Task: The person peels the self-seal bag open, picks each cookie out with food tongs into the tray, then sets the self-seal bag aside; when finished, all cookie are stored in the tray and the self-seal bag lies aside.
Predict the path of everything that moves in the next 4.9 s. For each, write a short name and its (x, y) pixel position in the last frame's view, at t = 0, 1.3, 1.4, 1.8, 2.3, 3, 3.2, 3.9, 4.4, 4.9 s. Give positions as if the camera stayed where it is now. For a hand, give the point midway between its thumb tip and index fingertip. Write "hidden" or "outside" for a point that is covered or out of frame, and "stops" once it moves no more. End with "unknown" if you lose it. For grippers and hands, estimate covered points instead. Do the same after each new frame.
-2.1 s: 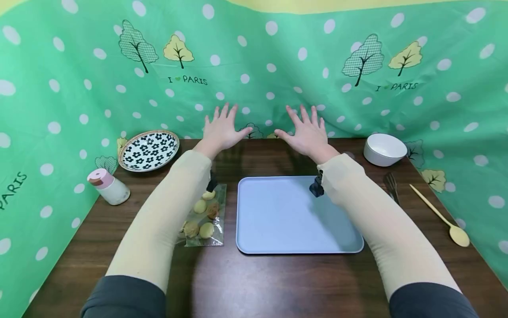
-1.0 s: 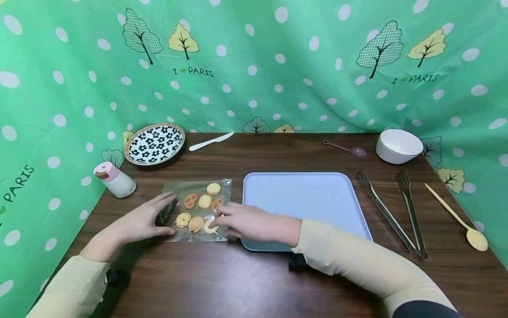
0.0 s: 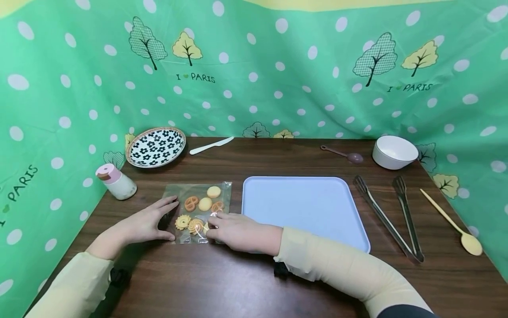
left hand: (184, 221) (184, 220) (184, 220) (185, 220) (184, 220) (185, 220) (185, 219) (182, 213) (185, 208) (181, 205)
right hand: (219, 240) (233, 217) (233, 216) (232, 215) (240, 213) (238, 197) (244, 197) (244, 218) stops

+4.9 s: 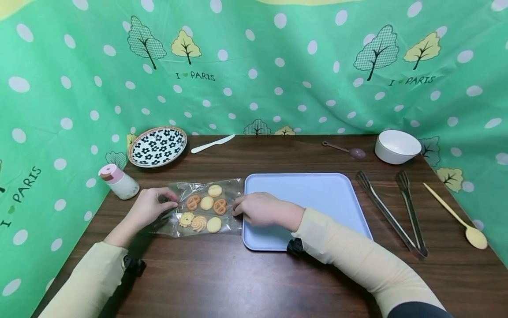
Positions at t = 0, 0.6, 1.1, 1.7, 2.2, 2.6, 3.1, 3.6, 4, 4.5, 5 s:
metal food tongs: (398, 216) (398, 216) (398, 216) (396, 205) (397, 194) (361, 183) (287, 199) (258, 200) (259, 195) (250, 199) (250, 201)
right hand: (246, 216) (284, 204) (383, 190) (414, 213) (412, 201) (374, 192) (307, 204) (279, 204) (278, 198) (271, 201) (267, 202)

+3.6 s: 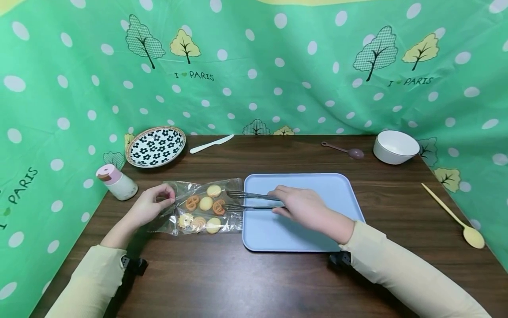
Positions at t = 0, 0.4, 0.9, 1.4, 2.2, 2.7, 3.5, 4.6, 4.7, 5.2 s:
metal food tongs: (260, 201) (260, 196) (251, 201) (251, 202) (257, 199) (257, 199) (286, 189) (270, 196) (263, 196) (241, 200)
brown pretzel-shaped cookie: (219, 207) (219, 207) (219, 207) (218, 206) (226, 202) (225, 203) (256, 188) (267, 189) stops
right hand: (278, 205) (277, 199) (271, 201) (266, 203) (272, 201) (271, 201) (304, 193) (287, 199) (282, 199) (258, 202)

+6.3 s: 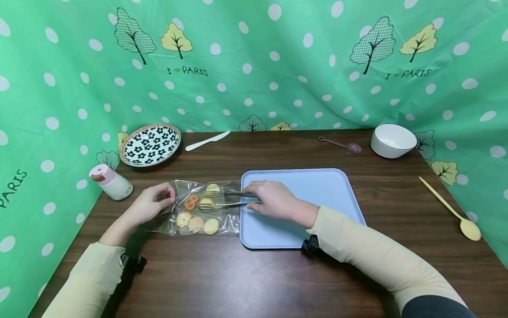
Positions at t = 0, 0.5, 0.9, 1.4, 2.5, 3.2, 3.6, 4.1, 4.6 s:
metal food tongs: (233, 200) (243, 196) (276, 190) (311, 192) (257, 196) (238, 193) (239, 198) (236, 200) (245, 197)
round yellow cookie: (206, 203) (216, 199) (244, 188) (280, 186) hidden hidden hidden (283, 185) (283, 185)
round yellow cookie: (213, 190) (213, 190) (213, 190) (213, 190) (213, 190) (213, 190) (211, 200) (210, 202) (216, 198)
right hand: (251, 200) (264, 197) (296, 193) (332, 196) (275, 198) (258, 195) (259, 199) (256, 201) (265, 198)

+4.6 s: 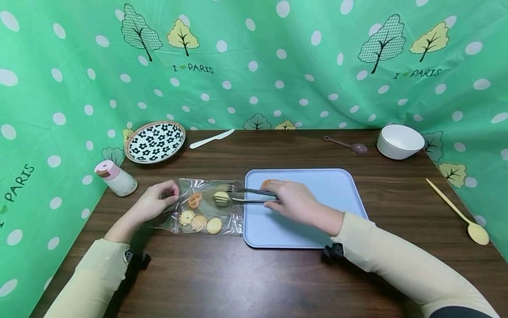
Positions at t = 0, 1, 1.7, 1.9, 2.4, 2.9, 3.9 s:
metal food tongs: (249, 196) (335, 192) (335, 190) (318, 191) (268, 199) (248, 210) (246, 212)
round yellow cookie: (221, 197) (304, 183) (310, 186) stops
right hand: (270, 198) (359, 198) (359, 197) (342, 198) (290, 202) (270, 210) (268, 212)

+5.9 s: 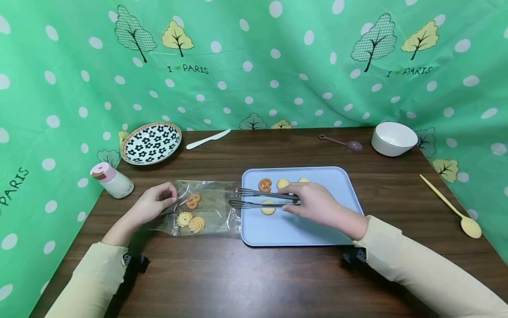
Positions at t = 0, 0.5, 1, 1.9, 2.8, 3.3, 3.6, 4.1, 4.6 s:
metal food tongs: (266, 200) (234, 201) (220, 199) (248, 197) (253, 196) (293, 197) (318, 206) (315, 199) (267, 199)
brown pretzel-shaped cookie: (193, 201) (193, 201) (189, 202) (218, 197) (226, 196) (261, 190) (281, 198) (287, 204) hidden
right hand: (287, 202) (254, 202) (237, 201) (268, 199) (274, 198) (316, 202) (339, 212) (336, 206) (289, 202)

